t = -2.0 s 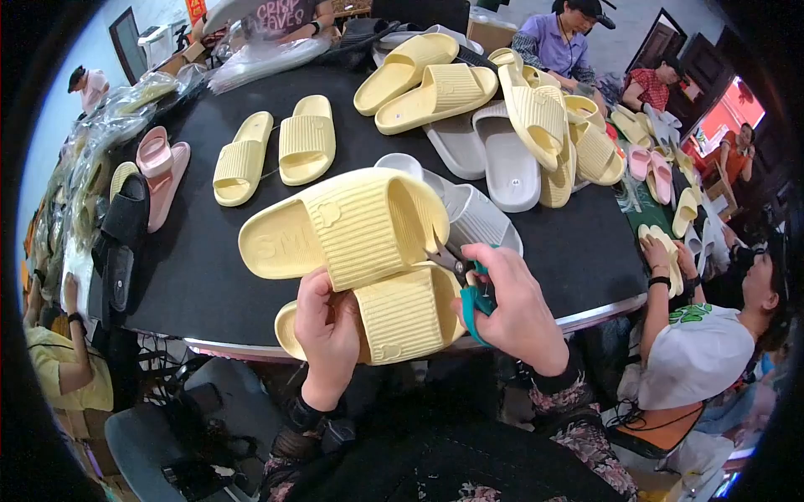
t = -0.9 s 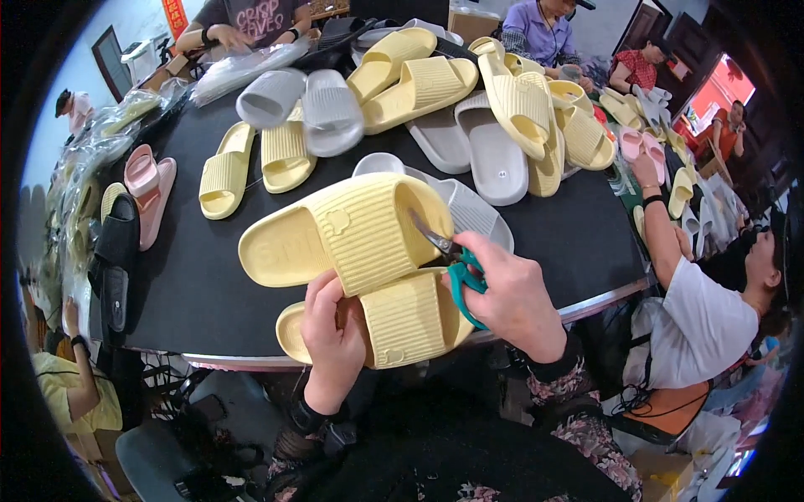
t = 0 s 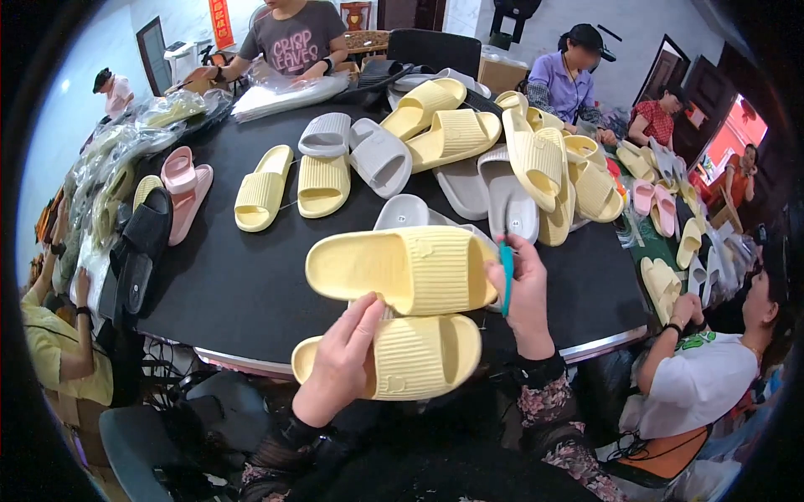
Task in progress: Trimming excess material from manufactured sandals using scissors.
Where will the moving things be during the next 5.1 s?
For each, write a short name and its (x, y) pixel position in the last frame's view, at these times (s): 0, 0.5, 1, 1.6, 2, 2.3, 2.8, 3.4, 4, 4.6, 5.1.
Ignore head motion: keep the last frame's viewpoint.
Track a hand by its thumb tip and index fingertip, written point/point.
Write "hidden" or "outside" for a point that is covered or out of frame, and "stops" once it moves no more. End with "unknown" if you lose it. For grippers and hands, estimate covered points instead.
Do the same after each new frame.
teal-handled scissors: (506, 260) (583, 291) (569, 301) (565, 309) (492, 316) (441, 310) (466, 257) (621, 222) (659, 305) (621, 257) (458, 221)
yellow ribbed sandal: (402, 269) (454, 278) (442, 291) (439, 296) (397, 312) (354, 312) (374, 272) (539, 213) (675, 234) stops
yellow ribbed sandal: (394, 358) (304, 278) (334, 246) (322, 238) (280, 277) (258, 281) (276, 263) (453, 209) (623, 185) stops
yellow ribbed sandal: (263, 190) (263, 190) (263, 190) (263, 190) (263, 190) (263, 190) (263, 190) (263, 190) (263, 190) (299, 165) (335, 200)
yellow ribbed sandal: (323, 183) (323, 183) (323, 183) (323, 183) (323, 183) (323, 183) (323, 183) (323, 183) (323, 183) (323, 183) (396, 207)
gray ribbed sandal: (402, 216) (402, 216) (402, 216) (402, 216) (402, 216) (402, 216) (402, 216) (508, 289) (637, 288) stops
gray ribbed sandal: (462, 231) (462, 231) (462, 231) (462, 231) (462, 231) (462, 231) (462, 231) (513, 264) (541, 284) (609, 230) (609, 230)
thin clear plastic strings: hidden hidden hidden hidden hidden hidden hidden hidden hidden (336, 207) (390, 229)
left hand: (371, 332)/(377, 304) (267, 272)/(262, 247) (332, 291)/(328, 261) (360, 302)/(313, 255) (334, 329)/(278, 293) (291, 339)/(272, 310) (299, 300)/(298, 284) (497, 278)/(481, 245) (534, 279)/(526, 263) (329, 191)/(328, 190) (378, 230)/(378, 231)
right hand: (488, 262)/(499, 236) (569, 298)/(573, 272) (551, 309)/(560, 280) (554, 315)/(557, 290) (471, 328)/(475, 296) (422, 326)/(425, 290) (447, 271)/(451, 238) (608, 211)/(607, 197) (656, 290)/(663, 285) (600, 264)/(613, 224) (449, 229)/(435, 213)

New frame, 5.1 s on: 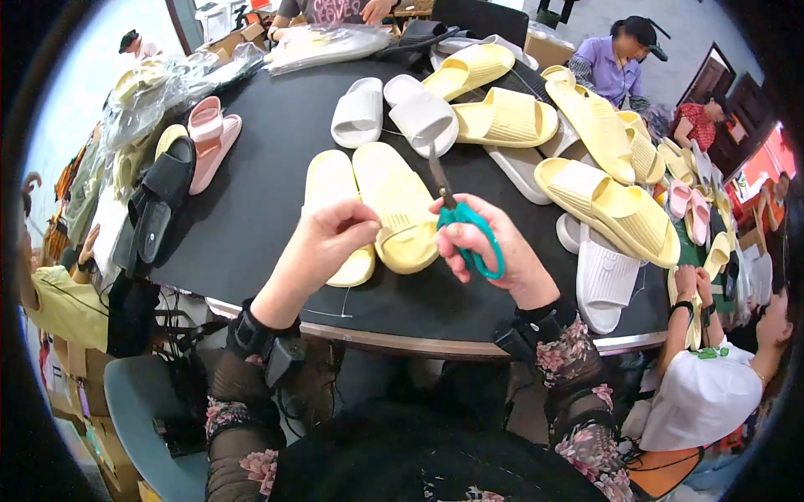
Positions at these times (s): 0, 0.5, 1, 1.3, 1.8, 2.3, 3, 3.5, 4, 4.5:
teal-handled scissors: (457, 221) (428, 281) (429, 264) (468, 237) (463, 236) (462, 234) (461, 234) (462, 235) (471, 221) (468, 221)
yellow ribbed sandal: (334, 201) (342, 183) (342, 183) (342, 183) (342, 183) (342, 183) (342, 183) (342, 183) (342, 183) (359, 202)
yellow ribbed sandal: (396, 207) (422, 175) stops
thin clear plastic strings: (389, 230) (371, 219) (360, 209) (313, 232) (330, 273) (309, 280) (276, 320) hidden hidden hidden
left hand: (377, 230)/(377, 231) (357, 203)/(365, 206) (347, 203)/(354, 202) (308, 230)/(311, 227) (354, 293)/(337, 284) (323, 303)/(314, 301) (285, 339)/(284, 343) (279, 337)/(262, 313) (308, 215)/(300, 172) (370, 181)/(366, 154)
right hand: (448, 230)/(435, 213) (432, 289)/(397, 288) (427, 270)/(403, 269) (465, 238)/(438, 236) (458, 235)/(434, 229) (458, 234)/(434, 231) (457, 241)/(435, 234) (455, 247)/(436, 238) (463, 226)/(443, 218) (459, 226)/(440, 218)

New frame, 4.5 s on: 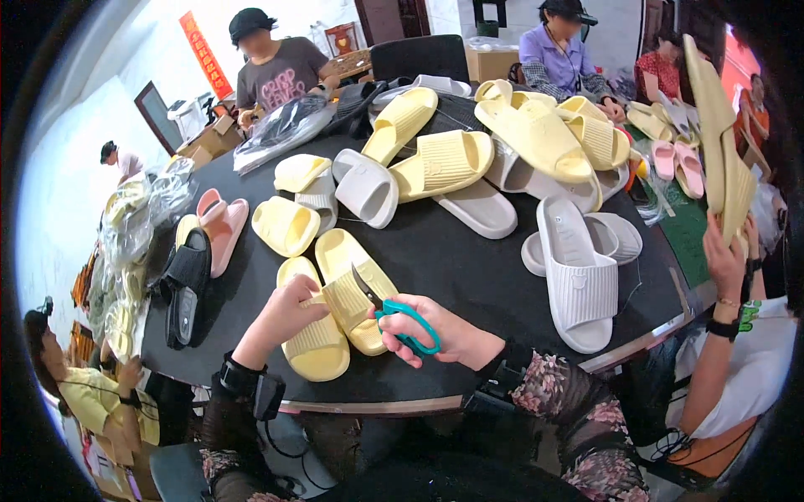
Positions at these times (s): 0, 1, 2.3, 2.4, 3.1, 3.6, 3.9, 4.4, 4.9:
yellow ribbed sandal: (313, 326) (270, 301) (264, 300) (264, 300) (287, 294) (292, 293) (299, 290) stops
yellow ribbed sandal: (354, 289) (317, 349) (325, 324) (325, 324) (340, 341) (340, 344) stops
left hand: (323, 308)/(315, 287) (287, 352)/(267, 313) (314, 346)/(276, 316) (314, 347)/(277, 316) (339, 355)/(307, 319) (342, 357)/(312, 318) (346, 358)/(323, 322) stops
right hand: (382, 321)/(372, 319) (386, 316)/(377, 300) (385, 342)/(384, 312) (385, 341)/(383, 312) (386, 334)/(383, 305) (385, 335)/(383, 302) (388, 330)/(386, 295) (389, 326)/(388, 290) (391, 322)/(391, 289)

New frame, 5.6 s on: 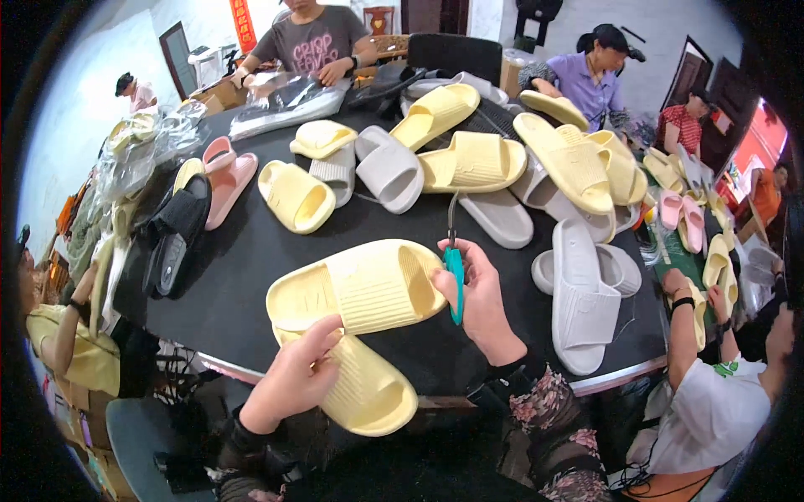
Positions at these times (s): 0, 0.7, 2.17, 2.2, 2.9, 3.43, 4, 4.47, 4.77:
teal-handled scissors: (452, 262) (488, 240) (500, 349) (508, 348) (537, 346) (532, 359) (530, 363) (536, 356) (547, 348)
yellow ribbed sandal: (357, 289) (420, 290) (448, 259) (452, 250) (530, 150) (545, 97) (550, 97) (546, 95) (550, 103)
yellow ribbed sandal: (359, 385) (311, 357) (378, 298) (382, 293) (486, 198) (529, 146) (534, 141) (531, 139) (527, 155)
left hand: (327, 363)/(339, 314) (289, 364)/(307, 361) (348, 330)/(339, 273) (357, 324)/(348, 267) (480, 229)/(460, 185) (527, 173)/(502, 140) (534, 164)/(508, 131) (522, 167)/(500, 150) (496, 195)/(485, 174)
right hand: (433, 270)/(442, 244) (471, 253)/(472, 227) (484, 361)/(491, 324) (492, 365)/(500, 328) (522, 353)/(531, 327) (513, 369)/(526, 339) (509, 373)/(526, 341) (518, 362)/(529, 334) (531, 353)/(540, 329)

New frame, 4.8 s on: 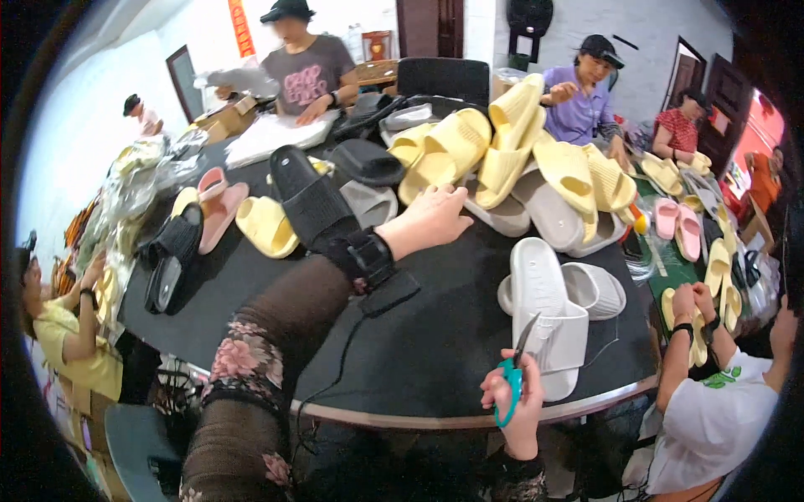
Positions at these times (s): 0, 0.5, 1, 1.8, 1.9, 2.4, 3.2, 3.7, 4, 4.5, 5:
teal-handled scissors: (511, 373) (518, 369) (525, 380) (516, 381) (513, 378) (518, 383) (491, 395) (402, 293) (399, 293) (380, 295) (358, 329)
gray ribbed sandal: (262, 209) (262, 209) (262, 209) (262, 209) (262, 209) (262, 209) (294, 193) (313, 287) (321, 343) (267, 287) (238, 282)
gray ribbed sandal: (369, 203) (369, 203) (369, 203) (369, 203) (369, 203) (369, 203) (364, 200) (393, 226) (379, 274) (308, 330) (293, 316)
black ribbed sandal: (312, 201) (315, 206) (494, 231) (457, 305) (457, 305) (457, 305) (457, 305) (457, 305) (457, 305) hidden hidden
black ribbed sandal: (366, 163) (366, 163) (447, 232) (420, 278) (420, 278) (420, 278) (420, 278) (420, 278) hidden hidden hidden
yellow ribbed sandal: (266, 226) (266, 226) (266, 226) (281, 229) (278, 228) (455, 188) (448, 222) stops
yellow ribbed sandal: (317, 167) (317, 167) (317, 167) (317, 167) (317, 167) (399, 153) (484, 198) stops
left hand: (464, 217)/(453, 197) (320, 203)/(307, 191) (529, 228)/(515, 227) (282, 205)/(271, 202) (274, 200)/(264, 201) (438, 151)/(439, 154) (345, 187)/(337, 181) (393, 245)/(383, 257) (378, 334)/(385, 326) (278, 329)/(269, 292) (260, 326)/(244, 294)
right hand: (493, 378)/(506, 352) (500, 370)/(511, 348) (507, 376)/(524, 354) (500, 379)/(517, 357) (496, 378)/(513, 353) (504, 379)/(522, 355) (469, 396)/(491, 366) (382, 303)/(393, 278) (381, 293)/(388, 273) (367, 315)/(370, 286) (360, 342)/(357, 318)

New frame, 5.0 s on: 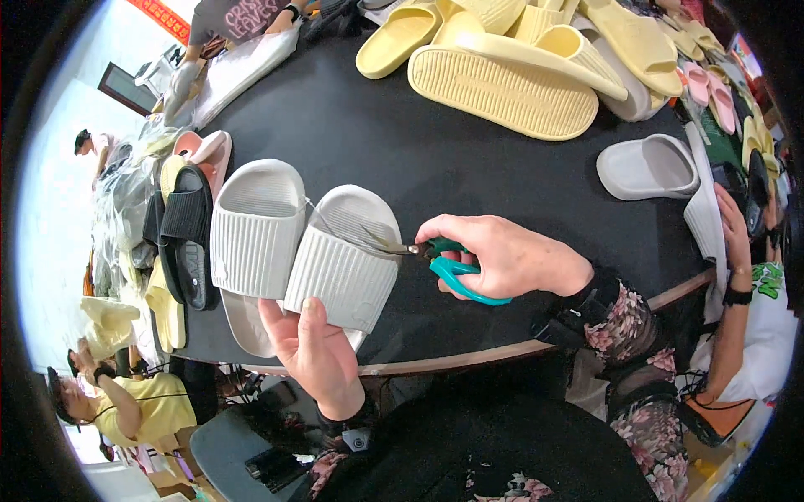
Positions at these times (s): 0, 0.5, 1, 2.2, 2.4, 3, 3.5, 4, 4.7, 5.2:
teal-handled scissors: (433, 255) (431, 261) (433, 256) (436, 241) (434, 240) (441, 231) (448, 221) (447, 217) (446, 217) (455, 211)
gray ribbed sandal: (256, 246) (271, 240) (282, 235) (308, 228) (312, 226) (326, 222) (332, 218) (331, 216) (327, 218) (324, 219)
gray ribbed sandal: (343, 267) (357, 266) (370, 269) (386, 282) (389, 285) (395, 288) (399, 289) (399, 289) (397, 285) (396, 282)
left hand: (307, 302)/(270, 267) (324, 299)/(281, 263) (339, 303)/(297, 265) (364, 305)/(320, 265) (377, 309)/(331, 261) (397, 320)/(349, 259) (404, 318)/(358, 261) (405, 316)/(360, 258) unknown
right hand: (442, 272)/(427, 240) (449, 280)/(428, 249) (446, 276)/(429, 242) (440, 263)/(424, 225) (439, 264)/(425, 225) (452, 257)/(430, 208) (451, 245)/(441, 201) (451, 242)/(442, 198) (451, 251)/(439, 203) (452, 244)/(442, 198)

